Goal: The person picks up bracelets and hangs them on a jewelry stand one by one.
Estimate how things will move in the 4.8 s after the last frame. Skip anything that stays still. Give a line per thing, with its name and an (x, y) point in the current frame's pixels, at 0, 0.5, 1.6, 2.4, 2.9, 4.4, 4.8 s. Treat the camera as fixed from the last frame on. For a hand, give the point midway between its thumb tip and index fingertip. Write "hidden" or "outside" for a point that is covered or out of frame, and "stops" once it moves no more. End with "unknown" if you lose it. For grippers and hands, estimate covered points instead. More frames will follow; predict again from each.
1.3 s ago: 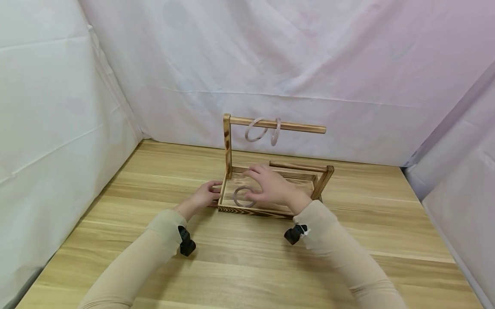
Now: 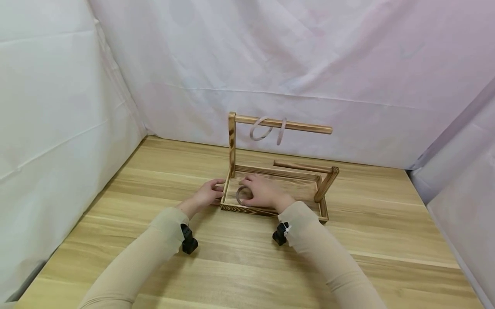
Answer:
translucent mauve bangle bracelet: (245, 196) (243, 196) (243, 193) (242, 192) (243, 191) (267, 183) (278, 175)
right hand: (240, 194) (239, 196) (239, 193) (241, 192) (243, 191) (261, 184) (273, 176)

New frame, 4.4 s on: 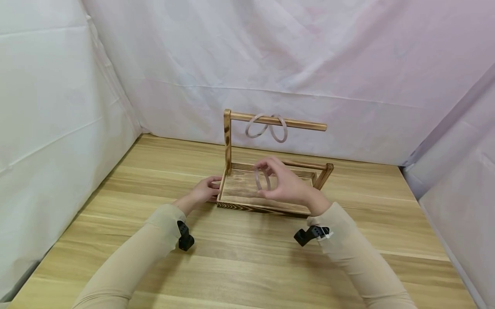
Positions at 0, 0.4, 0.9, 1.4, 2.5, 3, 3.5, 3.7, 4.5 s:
translucent mauve bangle bracelet: (262, 179) (273, 172) (288, 162) (308, 153) (329, 144) (332, 140) (334, 135) (332, 134) (329, 129)
right hand: (256, 181) (268, 173) (285, 162) (306, 152) (328, 141) (333, 135) (334, 128) (332, 126) (328, 122)

